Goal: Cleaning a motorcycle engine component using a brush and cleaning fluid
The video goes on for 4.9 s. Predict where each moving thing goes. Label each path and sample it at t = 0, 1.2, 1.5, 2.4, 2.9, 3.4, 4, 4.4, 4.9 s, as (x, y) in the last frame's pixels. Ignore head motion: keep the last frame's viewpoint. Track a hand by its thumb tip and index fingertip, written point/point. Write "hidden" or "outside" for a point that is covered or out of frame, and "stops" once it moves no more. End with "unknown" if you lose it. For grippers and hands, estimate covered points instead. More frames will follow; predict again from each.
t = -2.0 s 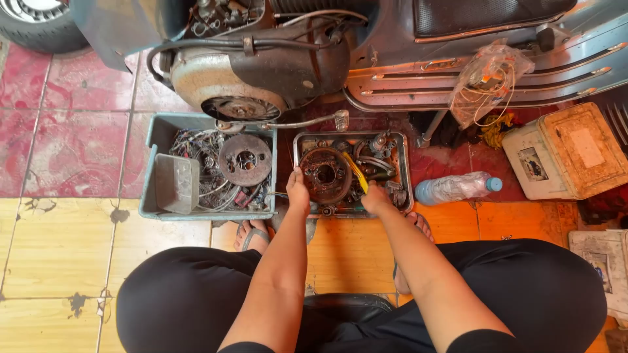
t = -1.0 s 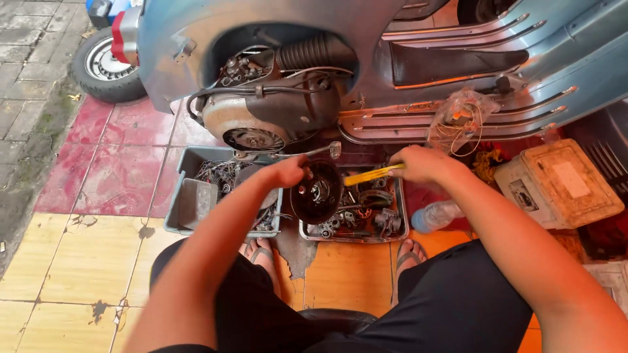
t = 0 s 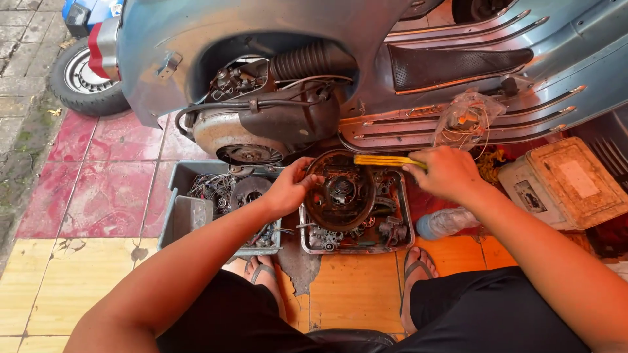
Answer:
round dark metal brake backing plate: (339, 190) (333, 186) (335, 182) (329, 170) (324, 185) (334, 188) (334, 188) (334, 194) (334, 197)
yellow-handled wire brush: (400, 162) (393, 189) (392, 190) (395, 186) (378, 205) (355, 183) (352, 191) (365, 174) (355, 197)
left hand: (314, 176)/(322, 164) (310, 169)/(318, 160) (311, 167)/(318, 156) (299, 153)/(305, 149) (311, 151)/(317, 157) (295, 146)/(323, 150) (291, 143)/(322, 147) (290, 143)/(326, 153) (296, 145)/(325, 152)
right hand: (411, 170)/(409, 161) (395, 191)/(397, 186) (389, 195)/(390, 190) (404, 191)/(404, 181) (388, 213)/(376, 199) (368, 201)/(357, 192) (371, 206)/(358, 199) (380, 187)/(374, 182) (366, 208)/(358, 207)

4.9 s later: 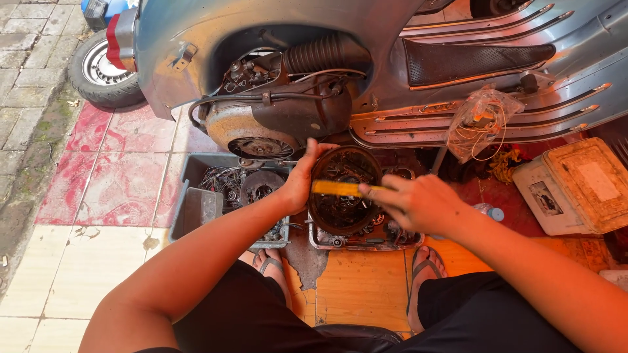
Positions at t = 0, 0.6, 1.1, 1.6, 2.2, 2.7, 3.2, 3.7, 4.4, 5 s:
round dark metal brake backing plate: (345, 191) (348, 194) (355, 198) (357, 206) (357, 187) (358, 192) (358, 188) (356, 192) (355, 190) (345, 165)
yellow-handled wire brush: (367, 191) (374, 191) (388, 175) (380, 182) (383, 186) (380, 184) (380, 178) (382, 182) (379, 183) (406, 187)
left hand: (309, 138)/(338, 146) (333, 151)/(345, 151) (341, 153)/(345, 168) (352, 162)/(355, 177) (338, 145)/(345, 157) (345, 146)/(349, 158) (335, 145)/(340, 157) (337, 149)/(341, 161) (336, 150)/(341, 158) (323, 135)/(329, 145)
right hand: (379, 203)/(370, 202) (388, 195)/(369, 196) (385, 182)/(389, 178) (374, 190)/(376, 186) (377, 195)/(382, 188) (374, 189)/(379, 185) (372, 184)/(378, 182) (375, 188)/(378, 185) (381, 190)/(384, 187) (400, 195)/(403, 190)

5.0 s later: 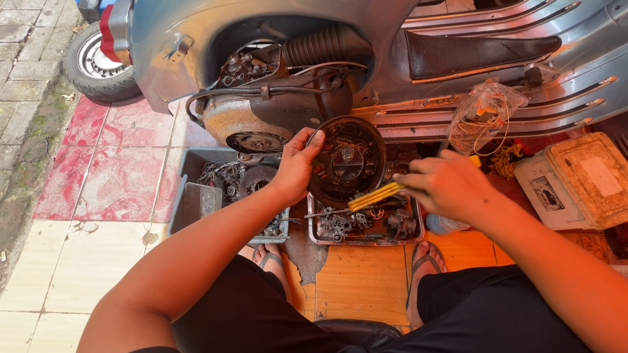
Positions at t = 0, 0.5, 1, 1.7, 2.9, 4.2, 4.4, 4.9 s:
round dark metal brake backing plate: (345, 161) (345, 165) (343, 167) (347, 174) (341, 169) (347, 154) (345, 154) (354, 161)
yellow-handled wire brush: (407, 183) (406, 184) (440, 157) (438, 148) (434, 167) (421, 180) (444, 155) (393, 194)
left hand: (322, 130)/(329, 141) (330, 137)/(335, 147) (328, 133)/(333, 145) (333, 140)/(336, 150) (323, 135)/(327, 145) (322, 129)/(326, 138) (321, 128)/(324, 138) (331, 132)/(334, 142)
right hand: (401, 192)/(404, 186) (399, 193)/(399, 186) (432, 161)/(435, 157) (430, 149)/(433, 146) (427, 169)/(426, 169) (410, 183)/(413, 182) (435, 162)/(437, 157) (388, 200)/(388, 194)

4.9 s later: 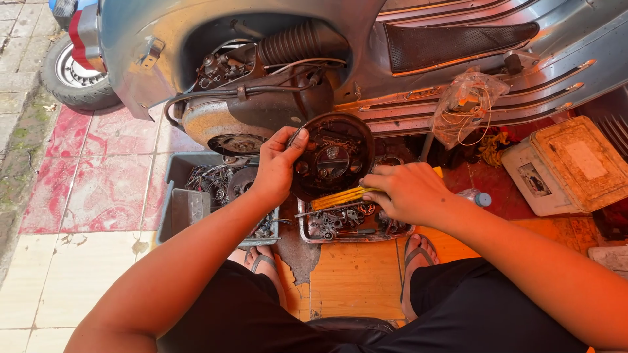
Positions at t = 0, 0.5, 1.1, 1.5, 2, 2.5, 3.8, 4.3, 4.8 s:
round dark metal brake backing plate: (332, 158) (314, 150) (326, 147) (324, 148) (332, 143) (330, 161) (330, 177) (339, 197) (366, 166)
yellow-handled wire brush: (373, 189) (420, 143) (371, 182) (414, 164) (366, 181) (419, 169) (410, 146) (390, 152) (414, 117)
left hand: (306, 129)/(310, 140) (289, 122)/(293, 131) (296, 119)/(303, 127) (296, 120)/(301, 128) (297, 117)/(305, 129) (308, 131)/(308, 141) (317, 141)/(319, 150) (336, 162)/(335, 170) (330, 145)/(330, 132)
right hand: (368, 195)/(369, 189) (411, 147)/(418, 147) (365, 191)/(366, 184) (404, 172)/(404, 165) (363, 188)/(362, 181) (406, 177)/(412, 170) (403, 152)/(406, 151) (385, 166)/(396, 160) (397, 147)/(409, 144)

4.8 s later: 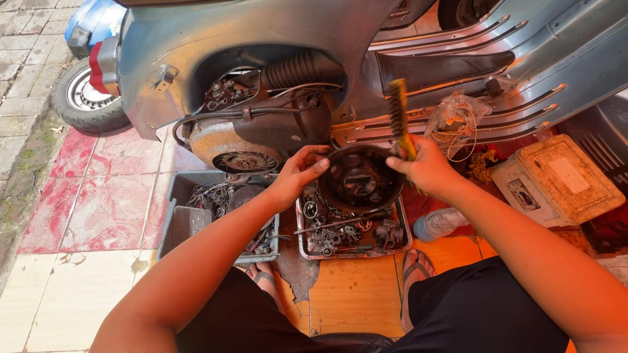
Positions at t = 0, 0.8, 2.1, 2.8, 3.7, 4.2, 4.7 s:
round dark metal brake backing plate: (360, 178) (331, 175) (324, 183) (327, 190) (313, 165) stops
yellow-handled wire brush: (402, 134) (395, 157) (367, 156) (367, 162) (357, 202) (393, 164) (389, 179)
left hand: (327, 160)/(327, 148) (301, 142)/(318, 151) (307, 146)/(321, 160) (308, 142)/(312, 164) (288, 134)/(311, 162) (290, 133)/(312, 156) (292, 136)/(316, 153)
right hand: (388, 162)/(399, 158) (385, 167)/(395, 165) (378, 172)/(369, 171) (382, 172)/(373, 167) (366, 211)/(351, 204) (406, 175)/(389, 166) (398, 185)/(387, 184)

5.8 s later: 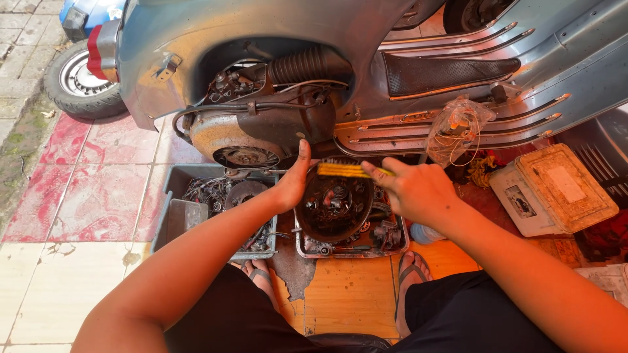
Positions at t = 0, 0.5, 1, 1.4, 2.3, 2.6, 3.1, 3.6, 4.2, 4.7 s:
round dark metal brake backing plate: (335, 199) (332, 205) (319, 170) (325, 163) (324, 165) (324, 160) (354, 181) (359, 174) (347, 157) (339, 173)
yellow-handled wire brush: (376, 173) (382, 176) (406, 161) (363, 199) (395, 180) (399, 177) (410, 151) (395, 190) (392, 209) (397, 156)
left hand: (311, 139)/(343, 165) (310, 148)/(330, 168) (315, 136)/(318, 156) (307, 134)/(316, 148) (315, 133)/(322, 150) (304, 132)/(314, 144) (328, 146)/(343, 157) (316, 144)/(333, 170) (313, 136)/(324, 141) (292, 135)/(328, 154)
right hand: (387, 181)/(379, 179) (393, 185)/(382, 181) (415, 174)/(405, 168) (381, 208)/(356, 198) (404, 201)/(396, 181) (402, 187)/(395, 174) (397, 169)/(400, 161) (394, 188)/(401, 190) (400, 212)/(385, 200) (408, 176)/(402, 152)

